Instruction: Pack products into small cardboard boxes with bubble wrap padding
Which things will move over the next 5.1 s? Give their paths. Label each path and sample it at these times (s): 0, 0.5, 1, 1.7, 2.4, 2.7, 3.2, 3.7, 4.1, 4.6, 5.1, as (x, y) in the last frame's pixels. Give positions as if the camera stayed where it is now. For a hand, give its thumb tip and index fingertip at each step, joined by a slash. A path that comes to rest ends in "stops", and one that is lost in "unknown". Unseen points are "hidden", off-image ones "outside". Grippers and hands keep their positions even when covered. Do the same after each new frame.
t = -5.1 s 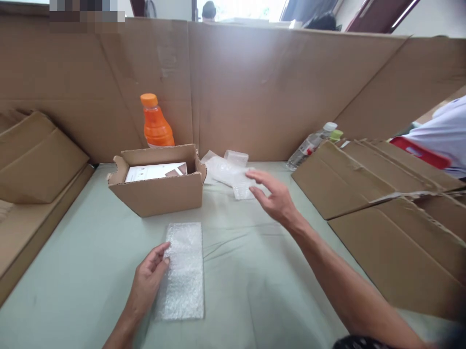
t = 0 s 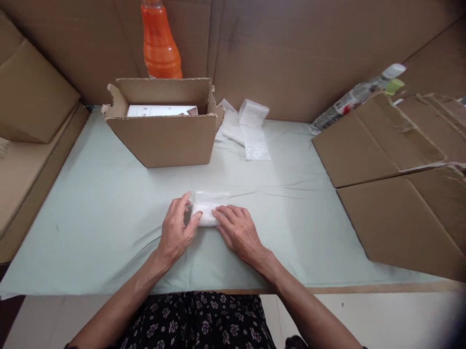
small cardboard box with white product: (165, 124) (165, 124) (165, 124) (165, 124) (165, 124) (166, 121) (158, 115) (155, 114) (161, 117) (165, 124) (194, 185)
clear bubble wrap sheet: (210, 209) (200, 235) (209, 233) (218, 75) (217, 108) (218, 112) (209, 104) (203, 109) (199, 107) (403, 161) (403, 161)
left hand: (197, 213)/(191, 196) (199, 241)/(190, 213) (201, 246)/(194, 212) (148, 130)/(147, 99) (144, 129)/(150, 104) (145, 128)/(149, 105) (144, 128)/(156, 121) (143, 126)/(155, 121) (146, 125)/(156, 118) (138, 156)/(114, 131) (151, 219)/(147, 211)
right hand: (220, 223)/(212, 214) (209, 247)/(204, 233) (209, 226)/(209, 218) (207, 60)/(216, 61) (209, 100)/(214, 97) (212, 111)/(213, 107) (198, 105)/(208, 100) (204, 108)/(202, 107) (203, 106)/(200, 109) (205, 134)/(208, 117) (240, 217)/(245, 196)

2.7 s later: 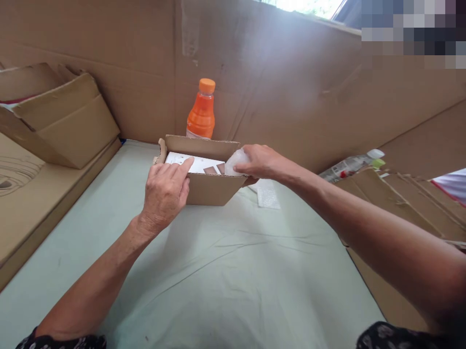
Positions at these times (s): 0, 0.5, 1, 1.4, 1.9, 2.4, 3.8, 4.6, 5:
small cardboard box with white product: (205, 175) (200, 170) (197, 169) (201, 171) (194, 171) (223, 239) (371, 232) (366, 216) (353, 209)
clear bubble wrap sheet: (236, 163) (228, 155) (222, 157) (218, 155) (394, 234) stops
left hand: (185, 178)/(194, 160) (184, 177)/(195, 172) (184, 176)/(194, 172) (185, 175)/(194, 169) (165, 196)/(150, 171) (170, 269)/(164, 257) (274, 218)/(279, 210) (321, 237)/(320, 211) (278, 304)/(281, 281)
right hand: (239, 169)/(240, 165) (226, 160)/(233, 156) (229, 162)/(226, 160) (230, 162)/(227, 163) (228, 184)/(230, 168) (262, 278)/(267, 253) (344, 275)/(363, 261) (334, 257)/(340, 245) (317, 256)/(310, 249)

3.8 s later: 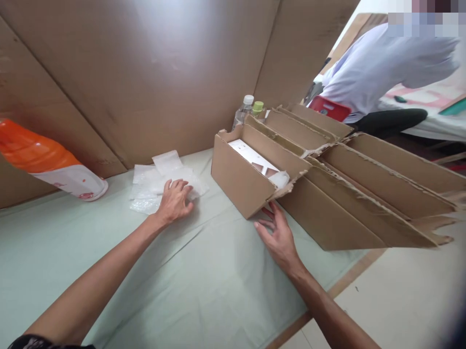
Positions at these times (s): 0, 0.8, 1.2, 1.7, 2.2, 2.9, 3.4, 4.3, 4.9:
small cardboard box with white product: (255, 173) (254, 159) (248, 155) stops
small cardboard box with snack bags: outside outside outside outside outside (78, 282) (103, 235) (100, 237) (98, 239)
long bubble wrap strip: (177, 173) (177, 173) (177, 173) (177, 173) (177, 173) (177, 173) (177, 173) (182, 242) (203, 248)
left hand: (192, 202)/(196, 191) (239, 194)/(233, 171) (213, 287)/(214, 260) outside/(21, 326) outside outside (84, 290)/(71, 281) unknown
right hand: (257, 221)/(268, 198) (252, 206)/(257, 191) (241, 213)/(239, 208) (132, 329)/(115, 321) (127, 332)/(109, 333) (136, 313)/(129, 279) (154, 268)/(151, 238) (192, 285)/(189, 260) (164, 194)/(160, 195)

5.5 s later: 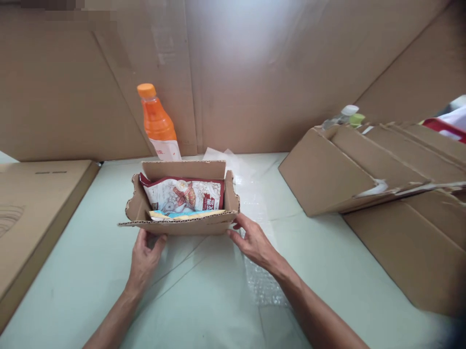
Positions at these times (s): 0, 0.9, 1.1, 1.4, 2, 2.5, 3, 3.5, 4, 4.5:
small cardboard box with snack bags: (183, 202) (185, 184) stops
long bubble wrap strip: (258, 238) (259, 244) (261, 244) (248, 279) (237, 270) (230, 270) (234, 262) (234, 260) (224, 268) (214, 304)
left hand: (166, 233)/(159, 226) (236, 320)/(253, 308) (254, 300)/(253, 299) (233, 334)/(241, 333) (219, 276)/(225, 254) (205, 316)/(217, 293) (212, 290)/(218, 269) (212, 296)/(219, 273) (203, 284)/(198, 261) (210, 314)/(201, 266)
right hand: (231, 230)/(224, 214) (273, 253)/(264, 242) (277, 262)/(268, 250) (274, 269)/(264, 255) (233, 336)/(227, 305) (238, 319)/(224, 305) (245, 304)/(238, 288) (237, 295)/(228, 283) (232, 297)/(225, 283) (221, 314)/(221, 282)

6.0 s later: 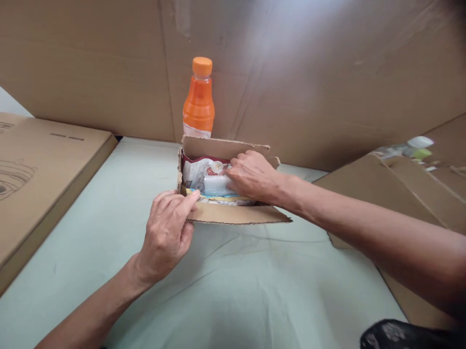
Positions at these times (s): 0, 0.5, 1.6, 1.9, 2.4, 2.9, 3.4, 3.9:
small cardboard box with snack bags: (227, 186) (222, 186) (261, 246) (402, 337) (435, 335) (423, 314) (422, 305) (422, 305)
left hand: (183, 216)/(204, 191) (179, 216)/(173, 186) (220, 302)/(206, 260) (315, 341)/(314, 290) outside/(366, 295) outside/(369, 302) outside outside
right hand: (232, 180)/(233, 183) (238, 174)/(239, 171) (318, 326)/(322, 305) outside outside outside outside outside

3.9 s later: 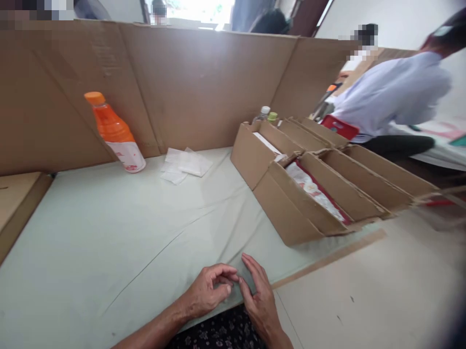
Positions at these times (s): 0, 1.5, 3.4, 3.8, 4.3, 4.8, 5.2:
pile of small bubble wrap pieces: (184, 165) (163, 163) stops
left hand: (233, 292)/(238, 274) (144, 221)/(149, 217) (141, 224)/(146, 217) (143, 224)/(143, 220) stops
right hand: (243, 275)/(240, 256) (174, 175)/(178, 166) (196, 289)/(184, 282) (228, 252)/(218, 243) (290, 217)/(281, 205) (287, 152)/(286, 148) (274, 153)/(285, 156)

